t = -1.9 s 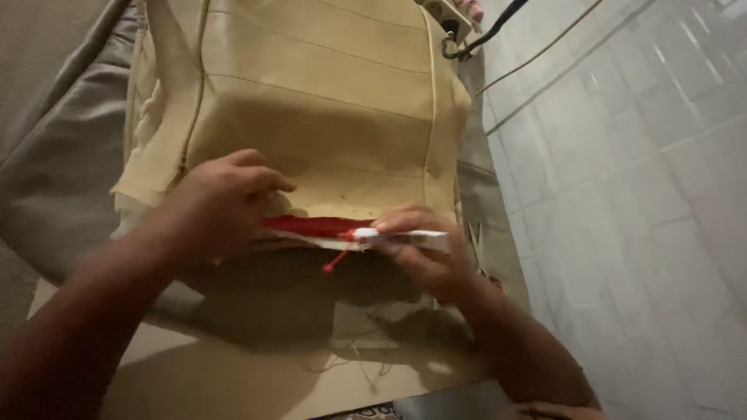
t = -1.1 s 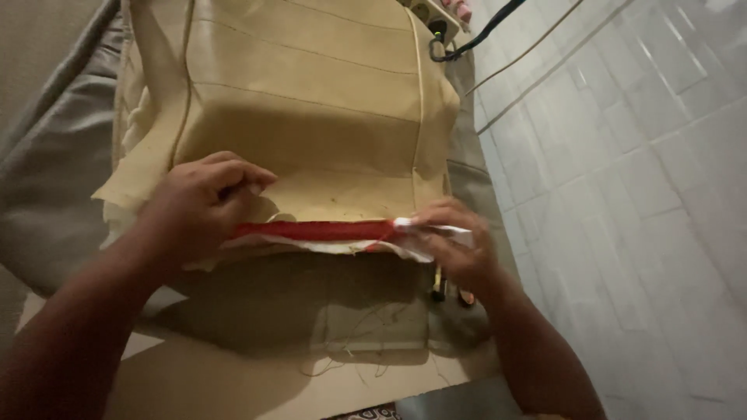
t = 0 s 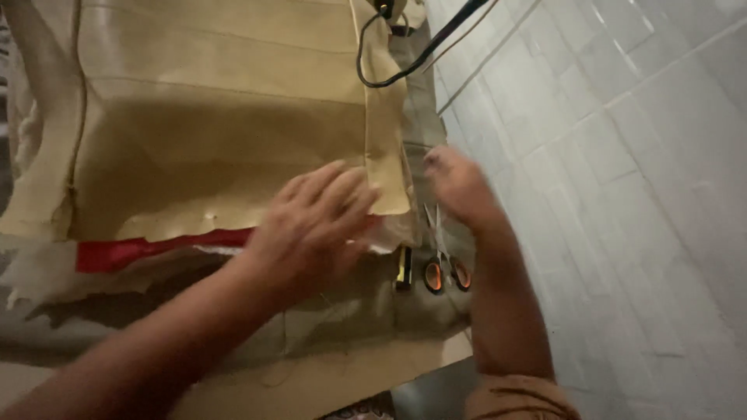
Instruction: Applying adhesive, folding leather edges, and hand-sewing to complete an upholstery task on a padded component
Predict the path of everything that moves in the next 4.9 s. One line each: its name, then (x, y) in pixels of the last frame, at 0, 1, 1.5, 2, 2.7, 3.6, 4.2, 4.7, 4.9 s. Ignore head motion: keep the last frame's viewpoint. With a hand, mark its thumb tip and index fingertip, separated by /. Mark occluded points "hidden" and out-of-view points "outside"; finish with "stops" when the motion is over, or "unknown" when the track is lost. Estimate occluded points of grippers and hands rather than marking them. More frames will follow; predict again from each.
white glue tube with red cap: (426, 186) (411, 183) (411, 198) (408, 192) (409, 188) (373, 197) (374, 199) (402, 216) (379, 218)
left hand: (362, 245)/(377, 194) (360, 220)/(374, 181) (348, 210)/(339, 215) (354, 214)/(343, 211) (355, 216)/(335, 213) (346, 211)/(335, 214) (335, 235)/(329, 243) (325, 242)/(313, 239) (324, 247)/(317, 241)
right hand: (433, 167)/(429, 166) (382, 196)/(386, 179) (392, 208)/(400, 198) (389, 197)/(395, 189) (374, 202)/(377, 189) (367, 221)/(367, 184) (353, 223)/(368, 185) (408, 190)/(377, 205) (369, 212)/(365, 210)

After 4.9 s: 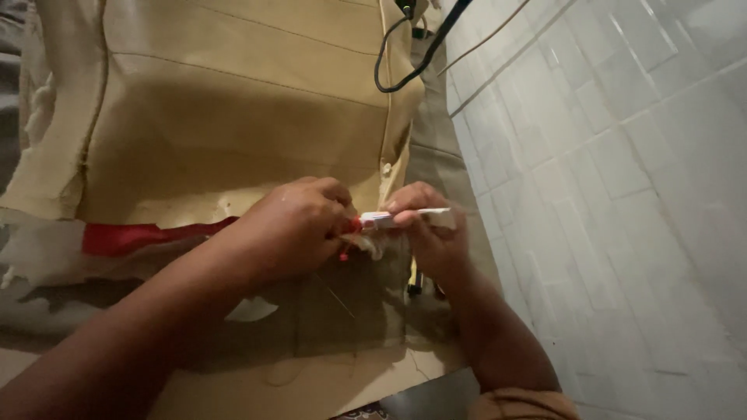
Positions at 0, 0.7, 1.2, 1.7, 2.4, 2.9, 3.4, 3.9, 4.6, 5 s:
white glue tube with red cap: (403, 218) (444, 212) (366, 215) (378, 214) (332, 223) (338, 210) (297, 233) (315, 221) stops
tan leather seat cover: (239, 103) (240, 103) (240, 100) (242, 103) (236, 99) (242, 96) (253, 95) (265, 104) stops
left hand: (340, 245)/(333, 238) (339, 223)/(327, 226) (348, 211)/(332, 208) (289, 235)/(263, 231) (274, 245)/(252, 238) (265, 240)/(254, 234) (119, 137)/(99, 138) (134, 158)/(96, 99) (123, 188)/(60, 125) (117, 184)/(79, 169)
right hand: (394, 211)/(388, 209) (455, 191)/(437, 207) (366, 215)/(378, 217) (363, 215)/(372, 224) (299, 218)/(302, 221) (305, 208)/(302, 201) (271, 264)/(282, 211) (293, 240)/(308, 211) (292, 237)/(302, 207) (290, 238)/(302, 209)

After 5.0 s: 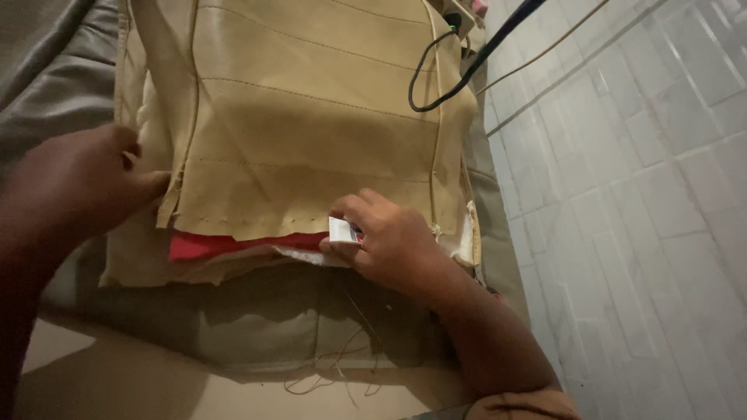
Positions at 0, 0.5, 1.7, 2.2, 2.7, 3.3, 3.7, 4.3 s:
white glue tube with red cap: (345, 232) (381, 236) (211, 232) (158, 298) (158, 275) (166, 262) (186, 228) (207, 247)
left hand: (170, 180)/(139, 163) (139, 173)/(136, 182) (150, 166)/(159, 152) (155, 171)/(168, 143) (157, 168)/(169, 133) (168, 160)/(179, 131) (148, 231)/(153, 205) (191, 239)/(157, 226)
right hand: (323, 244)/(336, 216) (365, 237)/(345, 239) (167, 315)/(180, 253) (176, 292)/(183, 276) (186, 263)/(191, 246) (190, 287)/(190, 249) (202, 265)/(205, 241) (228, 264)/(241, 241)

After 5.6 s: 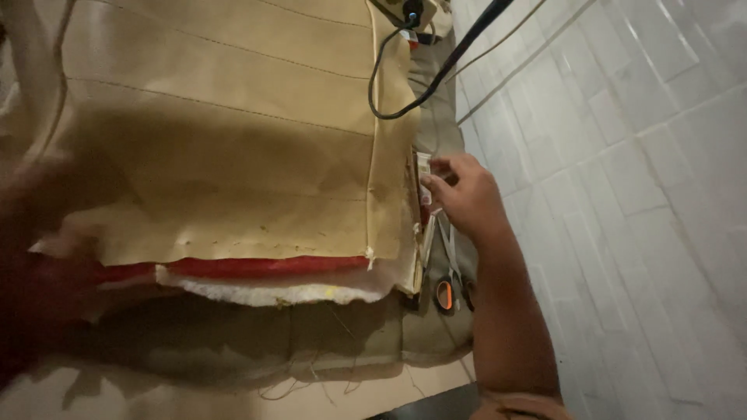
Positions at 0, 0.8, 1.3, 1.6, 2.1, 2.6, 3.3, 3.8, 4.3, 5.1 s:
tan leather seat cover: (216, 128) (216, 128) (216, 128) (216, 128) (216, 128) (216, 128) (237, 118) (244, 115) (195, 134) (184, 95)
yellow and black utility knife: (420, 266) (443, 260) (374, 245) (330, 208) (327, 234) (324, 234) (335, 220) (319, 226) (332, 203) (356, 162)
left hand: (170, 252)/(167, 195) (323, 261)/(340, 239) (362, 312)/(361, 294) (344, 276)/(350, 287) (356, 322)/(363, 327) (165, 210)/(165, 216) (79, 54)/(27, 45) unknown
right hand: (425, 180)/(429, 165) (435, 236)/(445, 228) (381, 223)/(388, 218) (338, 267)/(332, 202) (323, 260)/(321, 239) (335, 279)/(333, 232) (341, 275)/(343, 207) (344, 272)/(327, 205) (394, 169)/(390, 145) (359, 195)/(357, 171)

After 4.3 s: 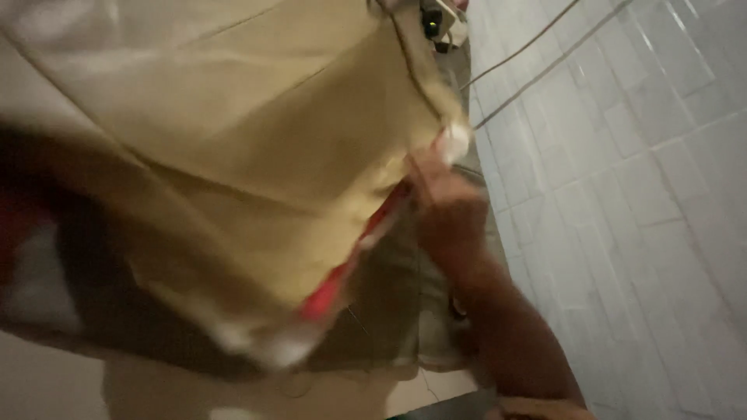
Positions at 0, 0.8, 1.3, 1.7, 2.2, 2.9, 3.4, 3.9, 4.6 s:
tan leather seat cover: (228, 146) (223, 110) (214, 111) (220, 118) (220, 111) (213, 116) (212, 116) (221, 121) (208, 120)
yellow and black utility knife: (358, 214) (385, 176) (297, 321) (257, 242) (145, 316) (150, 213) (146, 213) (174, 219) (165, 213)
right hand: (415, 182)/(412, 159) (382, 207)/(380, 184) (296, 361)/(281, 319) (253, 284)/(250, 247) (171, 334)/(129, 313) (205, 235)/(213, 230) (212, 249)/(227, 251) (257, 249)/(261, 253) (208, 235)/(218, 225)

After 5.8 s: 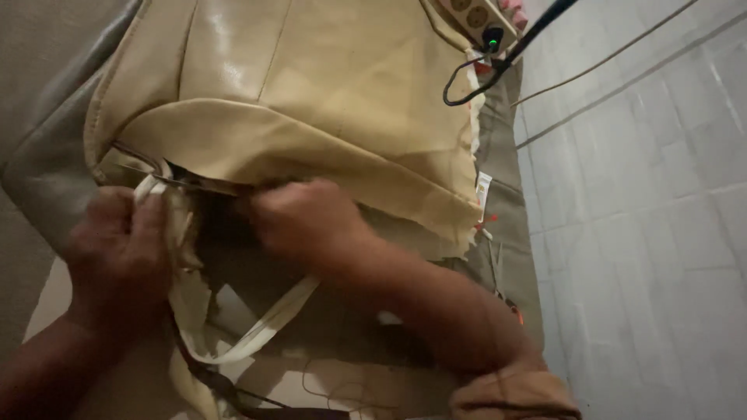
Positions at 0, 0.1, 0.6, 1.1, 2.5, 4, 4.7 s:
yellow and black utility knife: (222, 189) (237, 192) (234, 198) (259, 211) (183, 225) (195, 233) (231, 226)
left hand: (164, 202)/(155, 217) (163, 198)/(155, 218) (165, 204)/(154, 221) (131, 230)/(127, 255) (155, 239)/(140, 254) (170, 260)/(134, 248) (152, 256)/(117, 277)
right hand: (258, 217)/(268, 222) (275, 221)/(283, 220) (289, 237)/(287, 227) (297, 233)/(312, 227) (229, 248)/(180, 220) (213, 264)/(185, 226) (279, 250)/(273, 233)

